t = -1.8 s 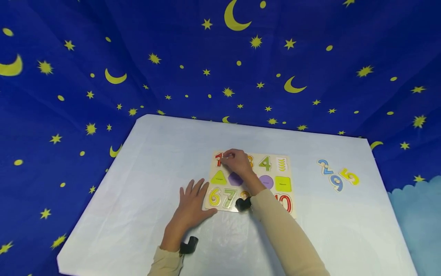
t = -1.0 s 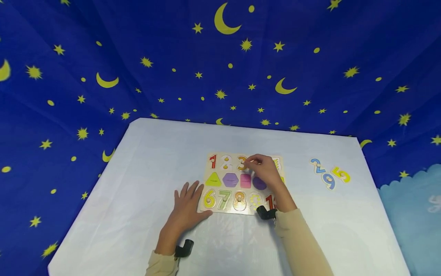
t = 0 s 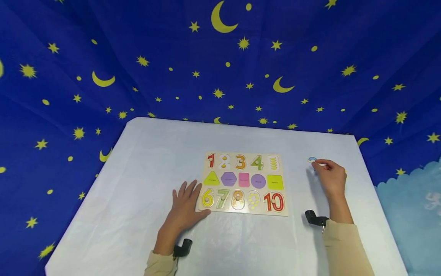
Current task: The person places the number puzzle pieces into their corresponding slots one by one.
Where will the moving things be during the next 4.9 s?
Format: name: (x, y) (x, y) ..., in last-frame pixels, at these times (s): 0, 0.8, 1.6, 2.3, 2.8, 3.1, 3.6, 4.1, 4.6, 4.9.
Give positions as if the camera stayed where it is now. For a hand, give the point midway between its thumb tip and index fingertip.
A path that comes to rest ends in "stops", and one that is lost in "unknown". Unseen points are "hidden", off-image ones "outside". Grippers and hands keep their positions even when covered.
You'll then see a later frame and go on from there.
blue number 2 puzzle piece: (314, 163) (314, 163) (313, 163) (312, 163) (299, 162) (290, 159) (275, 158) (265, 157) (260, 159) (257, 159)
right hand: (314, 162) (322, 163) (315, 162) (314, 162) (301, 160) (292, 158) (277, 157) (266, 157) (261, 158) (258, 158)

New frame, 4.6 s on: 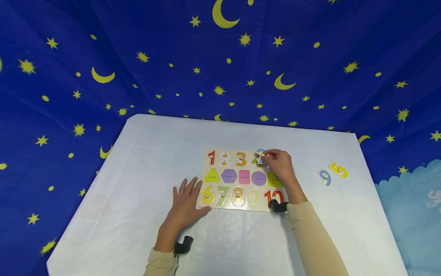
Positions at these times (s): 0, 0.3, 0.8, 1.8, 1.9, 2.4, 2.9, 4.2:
blue number 2 puzzle piece: (260, 156) (258, 157) (252, 157) (239, 158) (238, 159) (230, 160) (226, 159) (226, 158)
right hand: (261, 155) (259, 156) (253, 156) (239, 158) (238, 158) (231, 160) (227, 159) (235, 155)

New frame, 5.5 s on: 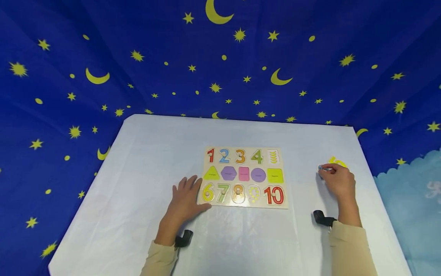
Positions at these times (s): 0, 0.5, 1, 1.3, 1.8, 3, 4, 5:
blue number 9 puzzle piece: (323, 172) (323, 171) (322, 171) (321, 172) (318, 172) (303, 172) (288, 177) (265, 183)
right hand: (321, 169) (325, 172) (323, 171) (322, 171) (320, 171) (305, 171) (289, 177) (267, 184)

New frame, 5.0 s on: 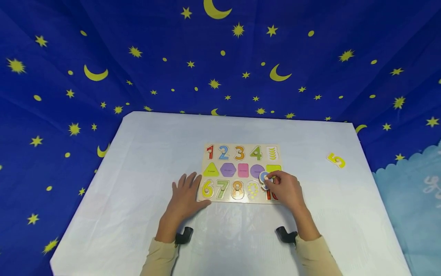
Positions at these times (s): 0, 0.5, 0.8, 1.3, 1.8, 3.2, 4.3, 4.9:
blue number 9 puzzle piece: (265, 179) (255, 185) (254, 188) stops
right hand: (266, 180) (256, 185) (254, 188) (253, 190) (258, 185) (303, 170) (325, 165) (335, 162)

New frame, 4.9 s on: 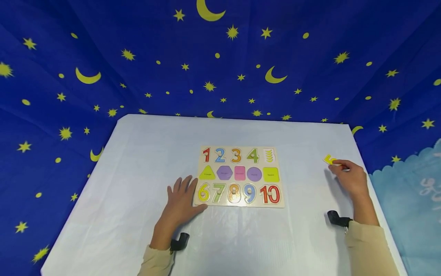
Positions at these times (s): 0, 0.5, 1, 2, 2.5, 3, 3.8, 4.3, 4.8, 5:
yellow number 5 puzzle piece: (333, 162) (333, 162) (332, 161) (331, 161) (327, 162) (323, 163) (313, 160) (305, 158) (299, 158) (295, 157)
right hand: (332, 164) (335, 163) (334, 162) (333, 162) (330, 163) (325, 163) (315, 159) (307, 158) (300, 157) (297, 157)

